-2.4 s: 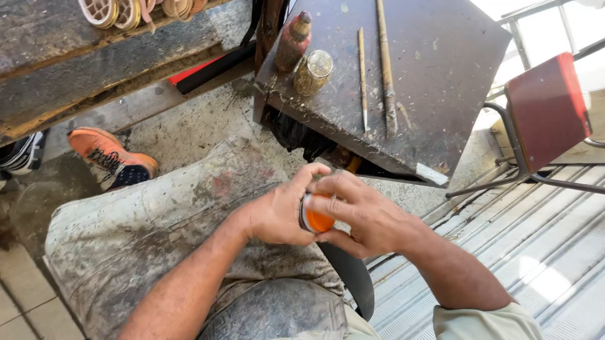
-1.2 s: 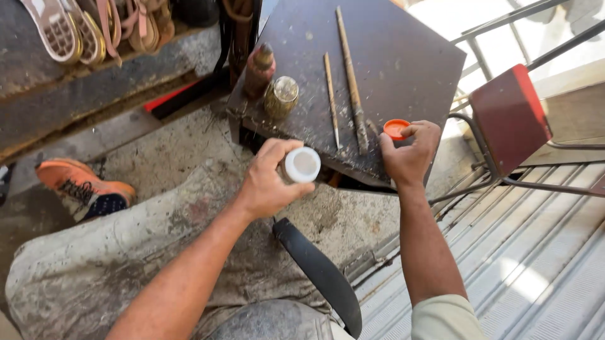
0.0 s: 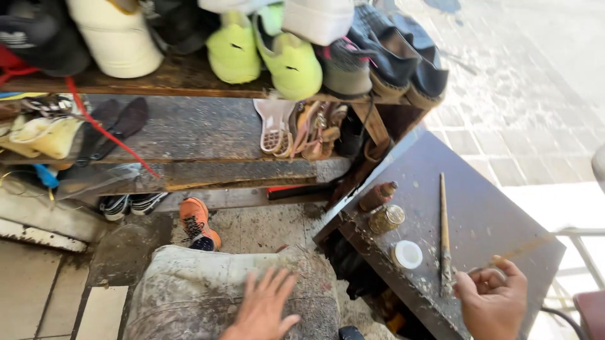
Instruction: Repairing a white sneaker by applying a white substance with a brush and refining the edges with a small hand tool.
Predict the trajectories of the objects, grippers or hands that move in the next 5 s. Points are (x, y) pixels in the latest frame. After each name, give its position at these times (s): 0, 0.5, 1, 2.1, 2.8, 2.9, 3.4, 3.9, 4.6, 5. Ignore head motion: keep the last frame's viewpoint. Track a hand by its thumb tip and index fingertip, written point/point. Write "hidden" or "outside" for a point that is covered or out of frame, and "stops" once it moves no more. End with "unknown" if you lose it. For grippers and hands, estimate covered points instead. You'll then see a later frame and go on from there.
thin wooden brush: (506, 258) (386, 58) outside (332, 285) (306, 285) (311, 281) (342, 315) (321, 280) (314, 275) (332, 269)
white sneaker with gold trim: (318, 18) (318, 18) outside (268, 332) (270, 319) (272, 318) (253, 269) (277, 265) (292, 268) (294, 263)
left hand: (302, 319)/(295, 273) (204, 307)/(199, 289) (209, 302)/(199, 283) outside/(280, 304) (272, 330)/(274, 294) (274, 330)/(275, 292) outside/(261, 282) (281, 299)/(250, 266) (291, 296)/(269, 266) (292, 288)/(270, 261)
right hand: (460, 274)/(493, 260) (349, 84)/(368, 60) (315, 49)/(359, 27) (312, 303)/(313, 289) (299, 320)/(306, 297) (300, 313)/(307, 295) (302, 325)/(318, 310) (298, 313)/(306, 297) (306, 309)/(308, 293) (312, 304)/(321, 291)

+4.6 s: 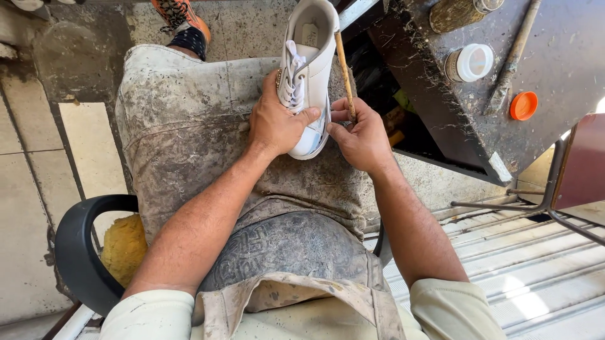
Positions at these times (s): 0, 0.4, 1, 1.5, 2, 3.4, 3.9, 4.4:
thin wooden brush: (347, 85) (378, 76) (598, 114) (545, 70) (562, 87) (411, 125) (396, 134) (391, 128)
white sneaker with gold trim: (308, 78) (313, 72) (328, 66) (344, 61) (344, 64) (348, 57) (347, 57) (340, 60)
left hand: (315, 111)/(284, 73) (317, 102)/(285, 65) (333, 91)/(302, 51) (346, 91)/(317, 47) (345, 91)/(317, 50) (346, 89)/(311, 41) (348, 86)/(312, 44) (338, 82)/(306, 55)
right hand: (329, 126)/(331, 109) (340, 120)/(352, 105) (544, 86)/(539, 79) (506, 68)/(510, 55) (530, 77)/(544, 73) (368, 100)/(374, 107) (367, 105)/(365, 112) (365, 98)/(363, 105)

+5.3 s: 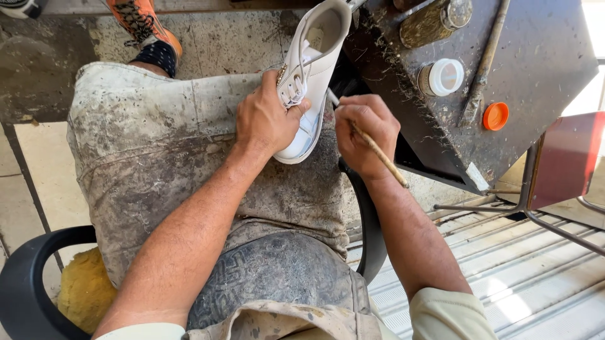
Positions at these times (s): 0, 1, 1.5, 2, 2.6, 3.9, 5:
thin wooden brush: (368, 139) (379, 140) (377, 137) (374, 147) (385, 148) (511, 106) (393, 138)
white sneaker with gold trim: (310, 80) (307, 80) (307, 80) (309, 81) (314, 82) (322, 75) (322, 72)
left hand: (306, 106)/(281, 85) (299, 102)/(279, 81) (301, 101)/(280, 80) (303, 103)/(280, 78) (314, 107)/(278, 73) (321, 109)/(294, 67) (320, 109)/(288, 64)
right hand: (341, 106)/(336, 116) (343, 111)/(340, 122) (344, 108)/(340, 117) (344, 119)/(341, 130) (341, 129)/(345, 138) (489, 92)/(500, 91) (346, 117)/(351, 122)

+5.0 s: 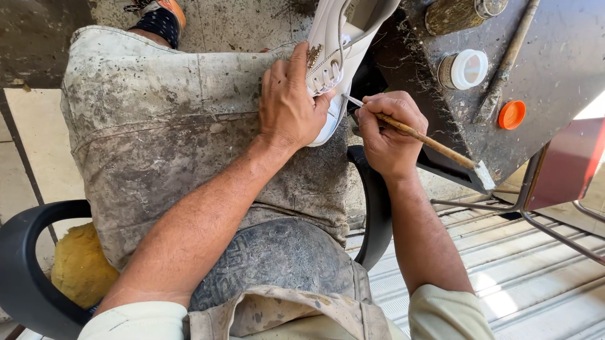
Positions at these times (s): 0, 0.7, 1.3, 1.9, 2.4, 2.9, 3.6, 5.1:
thin wooden brush: (410, 131) (409, 137) (406, 139) (408, 138) (410, 142) (417, 133) (399, 149) (320, 147)
white sneaker with gold trim: (338, 55) (342, 54) (342, 55) (337, 59) (335, 61) (337, 59) (340, 58) (279, 142)
left hand: (333, 95)/(303, 43) (333, 94)/(305, 42) (333, 96)/(303, 42) (332, 94)/(299, 44) (330, 94)/(299, 44) (330, 94)/(300, 46) (333, 94)/(302, 41) (297, 174)/(289, 138)
right hand: (362, 105)/(367, 111) (365, 107)/(367, 115) (358, 115)/(362, 124) (367, 104)/(369, 112) (361, 116)/(365, 123) (358, 120)/(367, 124) (353, 123)/(357, 133) (306, 161)/(294, 154)

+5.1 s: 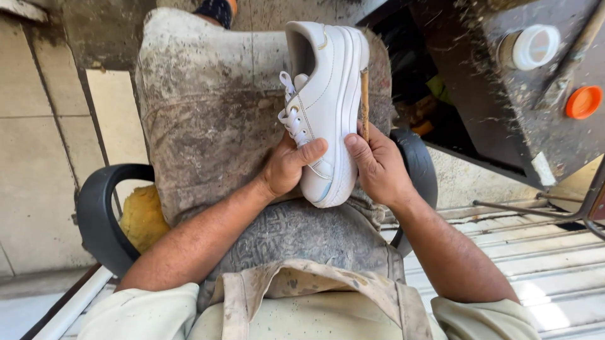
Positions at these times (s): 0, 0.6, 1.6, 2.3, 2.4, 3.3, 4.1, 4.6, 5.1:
thin wooden brush: (365, 118) (343, 134) (354, 129) (462, 143) (507, 156) (425, 144) outside outside outside
white sneaker with gold trim: (324, 111) (311, 128) (316, 127) (327, 95) (346, 82) (359, 72) (357, 73) (387, 23) (382, 21)
left hand: (341, 142)/(334, 109) (323, 166)/(313, 137) (329, 165)/(322, 132) (330, 136)/(300, 89) (345, 123)/(313, 69) (351, 108)/(325, 52) (357, 129)/(326, 61) (381, 82)/(354, 7) (379, 79)/(351, 8)
right hand: (350, 131)/(337, 126) (336, 157)/(325, 154) (333, 172)/(330, 153) (429, 141)/(397, 127) (474, 142)/(435, 126) (387, 113)/(385, 124) (571, 104)/(575, 106) (569, 51)/(584, 44) (601, 62)/outside

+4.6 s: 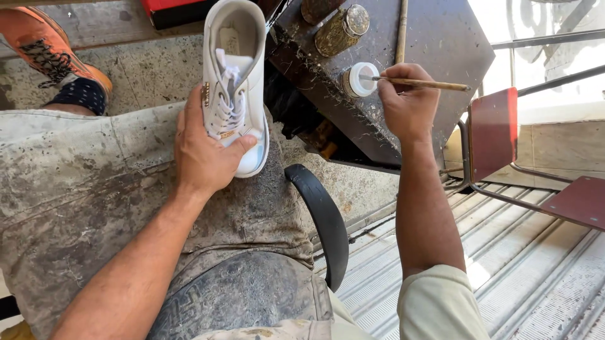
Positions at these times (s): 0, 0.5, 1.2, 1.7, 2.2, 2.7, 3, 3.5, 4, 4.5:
thin wooden brush: (415, 83) (421, 96) (325, 137) (319, 153) (309, 161) (320, 155) (320, 155) (323, 148) (323, 146) (320, 154)
right hand: (383, 81)/(388, 75) (406, 84)/(412, 92) (274, 141)/(278, 138) (270, 148)/(275, 154) (271, 143)/(274, 149) (273, 137)/(278, 145) (272, 144)/(277, 152) (269, 158)/(280, 160) (271, 152)/(281, 157) (270, 145)/(280, 153)

